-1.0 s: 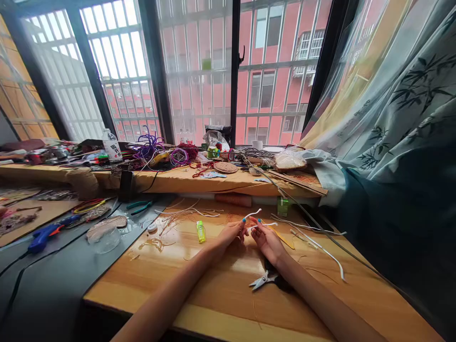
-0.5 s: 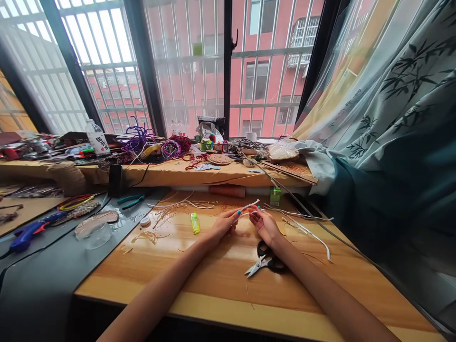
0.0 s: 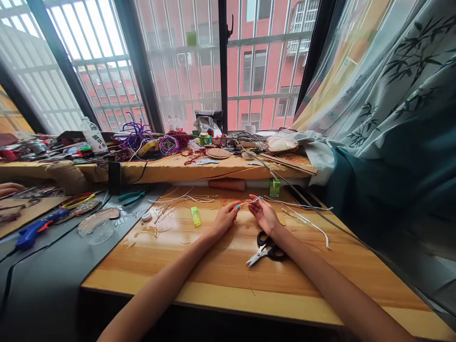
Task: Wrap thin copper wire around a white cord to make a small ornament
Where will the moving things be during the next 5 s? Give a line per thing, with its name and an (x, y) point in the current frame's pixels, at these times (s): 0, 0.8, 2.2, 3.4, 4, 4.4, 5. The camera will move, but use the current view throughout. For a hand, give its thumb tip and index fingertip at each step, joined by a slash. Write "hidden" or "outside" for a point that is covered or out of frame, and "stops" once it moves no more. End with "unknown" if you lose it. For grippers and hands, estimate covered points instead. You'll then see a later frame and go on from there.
white cord with thin copper wire: (247, 202) (242, 223) stops
left hand: (239, 208)/(242, 203) (237, 208)/(239, 208) (235, 212)/(240, 208) (237, 209)/(238, 210) (236, 209)/(235, 209) (235, 211)/(236, 211) (236, 210)/(239, 210)
right hand: (258, 199)/(253, 196) (239, 212)/(239, 218) (238, 217)/(234, 210) (237, 214)/(236, 215) stops

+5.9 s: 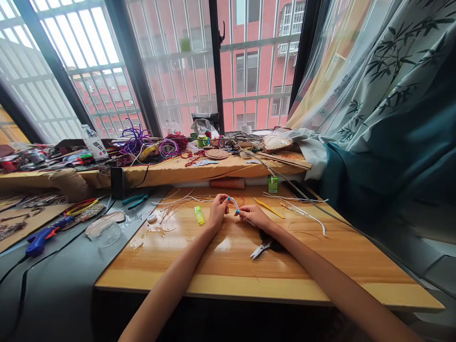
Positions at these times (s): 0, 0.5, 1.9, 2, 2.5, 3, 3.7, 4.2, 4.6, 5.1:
white cord with thin copper wire: (237, 206) (236, 205) (236, 208) (236, 208) (235, 207) (242, 218) (245, 216) stops
left hand: (230, 198)/(229, 198) (234, 199)/(236, 199) (234, 200)/(234, 201) (233, 199)/(232, 202) (232, 198)/(233, 203) (237, 203)/(239, 206) (237, 205)/(236, 206) (237, 206)/(237, 206) (235, 201)/(237, 205) (236, 201)/(237, 208)

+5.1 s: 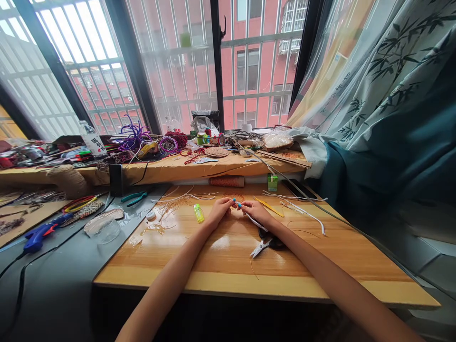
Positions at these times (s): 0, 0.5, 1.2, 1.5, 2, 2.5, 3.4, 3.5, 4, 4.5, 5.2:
white cord with thin copper wire: (246, 214) (243, 213) (231, 204) (227, 203) (235, 195) (250, 203) (244, 210) (243, 210) (244, 210) (244, 213) (244, 218)
left hand: (235, 199)/(236, 206) (236, 203)/(235, 205) (223, 195)/(223, 198) (220, 196)/(221, 199) (221, 193)/(221, 197) (240, 207)/(239, 211) (239, 213)/(249, 209) (238, 213)/(248, 210) (239, 213)/(246, 211) (243, 207)/(244, 208) (237, 200)/(236, 206)
right hand: (238, 206)/(238, 210) (237, 211)/(237, 213) (235, 210)/(237, 217) (231, 211)/(234, 219) (249, 196)/(248, 194) (255, 192)/(254, 193) (246, 198)/(246, 199) (245, 199)/(246, 201) (243, 200)/(245, 203) (243, 200)/(244, 203) (238, 206)/(236, 209)

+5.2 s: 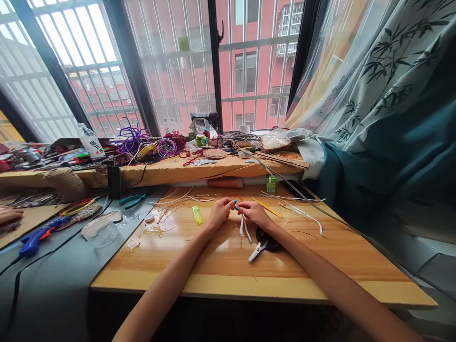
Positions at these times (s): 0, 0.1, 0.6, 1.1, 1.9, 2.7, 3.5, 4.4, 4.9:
white cord with thin copper wire: (242, 219) (242, 219) (242, 222) (240, 219) (239, 212) (236, 216) (235, 214) (236, 212) (240, 211)
right hand: (236, 208)/(234, 210) (235, 208)/(236, 214) (236, 213)/(234, 218) (235, 213)/(236, 220) (240, 206)/(240, 207) (237, 211)/(233, 213) (234, 212)/(233, 215) (234, 210)/(234, 212) (238, 205)/(236, 207)

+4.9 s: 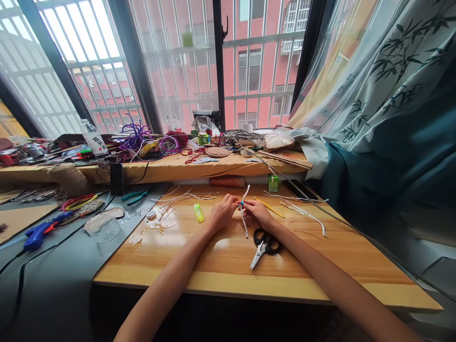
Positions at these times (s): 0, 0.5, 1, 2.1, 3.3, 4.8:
white cord with thin copper wire: (242, 210) (245, 210) (244, 197) (239, 195) (246, 201) (242, 203)
left hand: (238, 205)/(238, 201) (240, 211)/(246, 207) (240, 205)/(243, 205) (238, 204)/(236, 203) stops
right hand: (240, 204)/(238, 206) (243, 204)/(242, 203) (243, 204)/(242, 205) (238, 208)/(234, 207) (238, 204)/(236, 210) (245, 199)/(247, 198)

